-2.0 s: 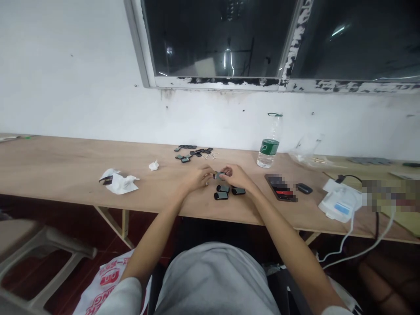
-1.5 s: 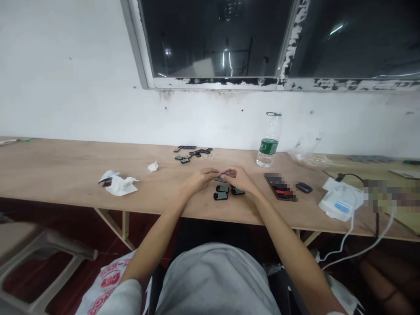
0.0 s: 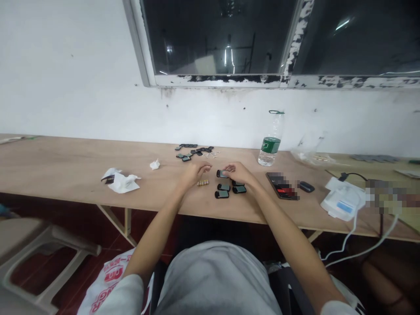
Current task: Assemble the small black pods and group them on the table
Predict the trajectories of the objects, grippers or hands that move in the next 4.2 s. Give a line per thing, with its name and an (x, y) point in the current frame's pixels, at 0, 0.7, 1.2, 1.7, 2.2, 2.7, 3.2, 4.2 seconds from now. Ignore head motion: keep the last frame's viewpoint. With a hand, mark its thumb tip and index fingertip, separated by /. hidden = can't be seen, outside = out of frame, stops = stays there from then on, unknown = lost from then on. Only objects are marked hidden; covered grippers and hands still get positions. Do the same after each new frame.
small black pod with grey-green face: (240, 189) (240, 189) (240, 189) (240, 189) (240, 189) (240, 190) (244, 190) (229, 175)
small beige cylindrical insert: (198, 185) (198, 185) (198, 185) (198, 185) (198, 185) (198, 185) (199, 183) (221, 178)
left hand: (208, 167)/(211, 169) (198, 186)/(202, 176) (197, 177)/(199, 177) (199, 179)/(199, 179) (198, 181)/(199, 181) (201, 179)/(195, 185) (200, 188)/(198, 184) (225, 182)/(222, 175)
right hand: (222, 174)/(222, 172) (229, 175)/(226, 176) (254, 183)/(251, 184) (252, 187)/(248, 186) (248, 186)/(248, 186) (240, 187)/(251, 190) (242, 189)/(249, 192) (230, 177)/(231, 174)

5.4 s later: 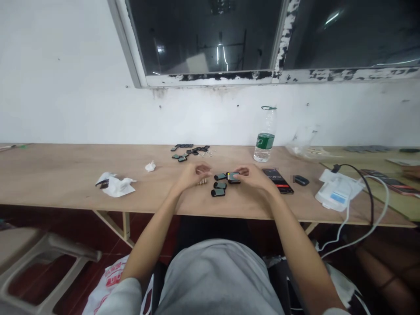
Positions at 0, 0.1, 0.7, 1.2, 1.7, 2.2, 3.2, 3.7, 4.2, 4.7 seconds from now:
small black pod with grey-green face: (232, 176) (237, 179) (236, 190) stops
small black pod with grey-green face: (234, 181) (234, 181) (234, 181) (233, 181) (235, 175) (226, 172) (221, 179) (234, 180) (234, 183) (234, 183)
small black pod with grey-green face: (231, 175) (231, 175) (231, 175) (231, 175) (231, 175) (231, 175) (231, 175) (231, 175) (231, 175) (242, 177)
small beige cylindrical insert: (228, 176) (234, 179) (232, 190) stops
small beige cylindrical insert: (197, 183) (197, 183) (197, 183) (196, 183) (203, 179) (213, 175) (226, 179) (231, 181) stops
left hand: (213, 175)/(211, 171) (205, 174)/(203, 172) (196, 187)/(195, 182) (194, 186)/(195, 182) unknown
right hand: (233, 176)/(232, 175) (238, 178)/(238, 177) (237, 183)/(239, 183) (236, 183)/(238, 182) (237, 176)/(237, 174) (229, 172)/(229, 171) (223, 178)/(222, 175) (236, 178)/(236, 177) (241, 181)/(231, 176) (245, 178)/(245, 178)

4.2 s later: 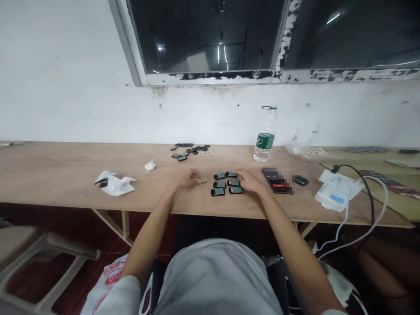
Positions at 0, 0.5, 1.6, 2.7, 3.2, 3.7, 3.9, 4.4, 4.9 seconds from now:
small black pod with grey-green face: (231, 174) (241, 177) (227, 174) (233, 170) (231, 173) (231, 173) (231, 173) (231, 173) hidden
small black pod with grey-green face: (218, 192) (218, 192) (218, 192) (218, 192) (218, 192) (217, 192) (217, 192) (217, 195) (221, 178)
small beige cylindrical insert: (198, 182) (198, 182) (221, 174) (230, 170) (227, 173) (227, 173) (227, 173) (227, 173) hidden
small beige cylindrical insert: (201, 181) (201, 181) (201, 181) (201, 181) (201, 181) (200, 181) (199, 182) (198, 182) (214, 177)
right hand: (241, 180)/(230, 175) (245, 178)/(244, 177) (227, 174)/(228, 171) (236, 171)/(236, 169) (238, 176)/(236, 175) (222, 191)/(221, 191) (222, 194)/(218, 193) (220, 198)/(219, 195) (223, 177)/(221, 175)

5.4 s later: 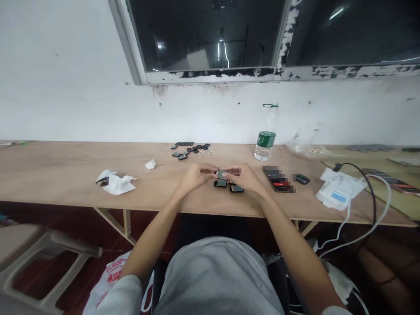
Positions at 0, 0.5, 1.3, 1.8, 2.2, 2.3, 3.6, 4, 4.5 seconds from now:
small black pod with grey-green face: (220, 174) (220, 178) (219, 190) (222, 187) (218, 188) stops
small black pod with grey-green face: (220, 183) (220, 183) (220, 183) (226, 171) (233, 169) (232, 170) (223, 176) (221, 178) (221, 180)
small beige cylindrical insert: (203, 179) (203, 179) (203, 179) (203, 179) (203, 179) (203, 180) hidden hidden (218, 180)
left hand: (218, 176)/(218, 172) (217, 181)/(215, 174) (215, 190)/(216, 185) (223, 188)/(223, 191) (203, 182)/(201, 179) (204, 182)/(202, 179) (219, 177)/(220, 176) (219, 181)/(214, 175) (204, 181)/(203, 175)
right hand: (222, 175)/(220, 172) (221, 180)/(222, 176) (223, 181)/(222, 184) (229, 173)/(230, 172) (234, 169)/(235, 168) (233, 170)/(235, 169) (222, 174)/(222, 173) (221, 176)/(220, 175) (224, 177)/(221, 176)

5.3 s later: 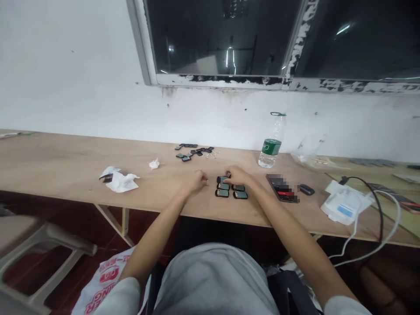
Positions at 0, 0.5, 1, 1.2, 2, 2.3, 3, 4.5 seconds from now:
small beige cylindrical insert: (207, 183) hidden hidden hidden (223, 177) stops
left hand: (208, 184)/(206, 181) (218, 176)/(219, 173) (226, 180)/(227, 179) (228, 181)/(227, 179) (222, 181)/(222, 180) (222, 199)/(226, 192) (223, 197)/(225, 190) (212, 181)/(209, 184)
right hand: (224, 182)/(225, 179) (225, 177)/(225, 177) (230, 178)/(230, 179) (230, 178)/(229, 179) (226, 176)/(228, 175) (226, 176)/(226, 178) (238, 179)/(232, 179) (244, 182)/(235, 180)

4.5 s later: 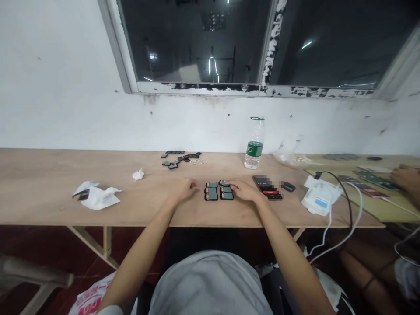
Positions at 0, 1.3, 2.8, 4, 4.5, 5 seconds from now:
left hand: (200, 188)/(197, 191) (205, 184)/(204, 189) (207, 180)/(214, 178) (197, 191)/(198, 189) (195, 184)/(198, 187) (199, 185)/(202, 186)
right hand: (232, 186)/(223, 184) (233, 182)/(230, 179) (215, 179)/(214, 176) (227, 186)/(227, 187) (227, 190)/(229, 188) (223, 188)/(226, 190)

